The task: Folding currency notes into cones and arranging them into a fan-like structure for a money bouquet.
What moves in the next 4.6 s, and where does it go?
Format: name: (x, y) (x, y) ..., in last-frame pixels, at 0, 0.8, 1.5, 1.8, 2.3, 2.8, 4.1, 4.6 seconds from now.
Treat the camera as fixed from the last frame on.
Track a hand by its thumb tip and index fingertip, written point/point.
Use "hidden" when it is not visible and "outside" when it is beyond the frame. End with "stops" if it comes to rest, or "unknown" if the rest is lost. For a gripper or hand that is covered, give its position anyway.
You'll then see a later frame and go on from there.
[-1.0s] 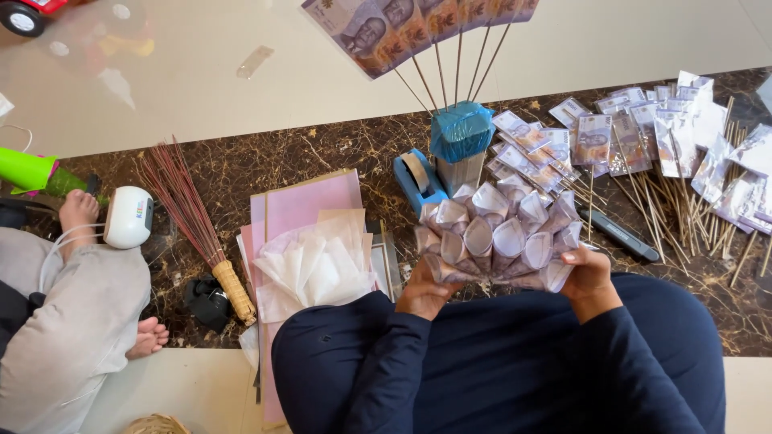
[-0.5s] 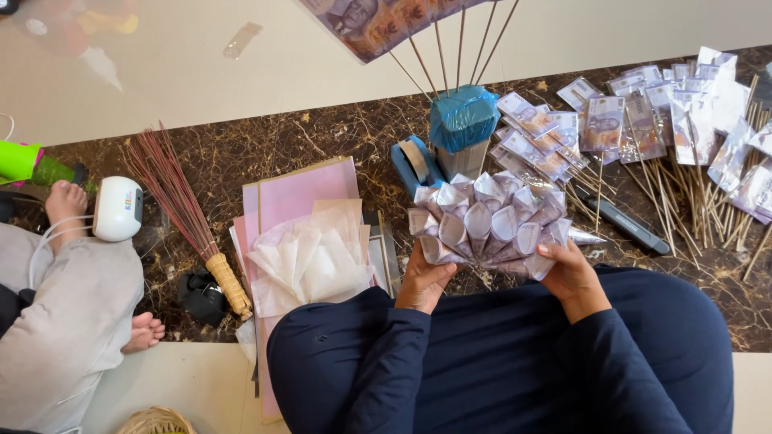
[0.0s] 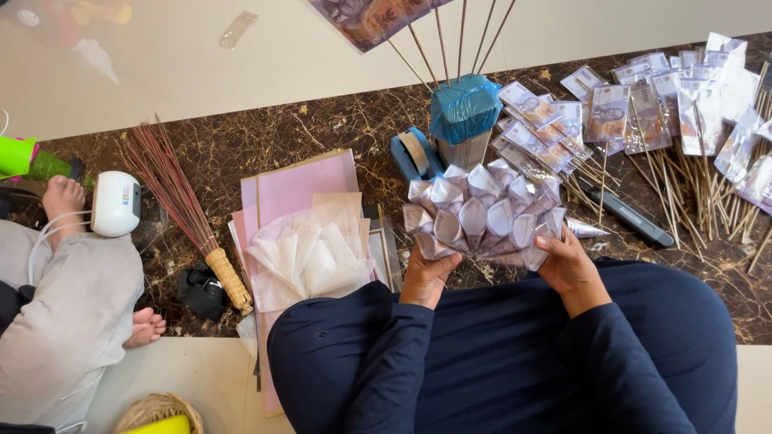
fan-shaped cluster of banknote cones: (484, 217) (449, 205) (481, 214) (492, 209) (459, 235) (452, 249) (490, 269) (492, 267)
left hand: (456, 259)/(439, 228) (440, 253)/(428, 228) (465, 266)/(451, 234) (456, 269)/(442, 244) (369, 236)/(412, 228) (373, 257)/(407, 222) (479, 275)/(438, 208) (470, 261)/(442, 212)
right hand: (533, 238)/(531, 209) (569, 207)/(525, 214) (495, 254)/(486, 232) (510, 248)/(510, 237) (490, 266)/(493, 246) (477, 285)/(483, 270) (526, 256)/(544, 238) (533, 241)/(548, 231)

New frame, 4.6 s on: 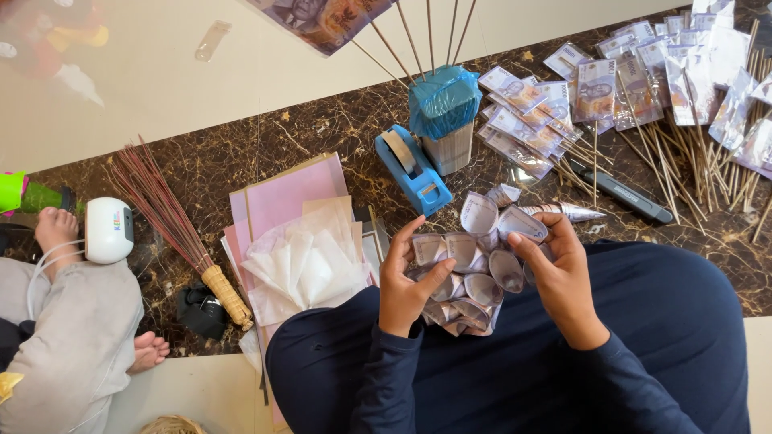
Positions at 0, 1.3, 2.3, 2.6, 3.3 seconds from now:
fan-shaped cluster of banknote cones: (473, 265) (451, 250) (478, 221) (492, 208) (462, 210)
left hand: (450, 262)/(417, 214) (417, 240)/(388, 213) (363, 243)/(384, 209) (365, 239)/(380, 212) (444, 288)/(456, 231)
right hand: (514, 235)/(528, 224) (489, 285)/(489, 218) (510, 241)/(515, 215) (529, 224)/(533, 204) (454, 272)/(438, 255)

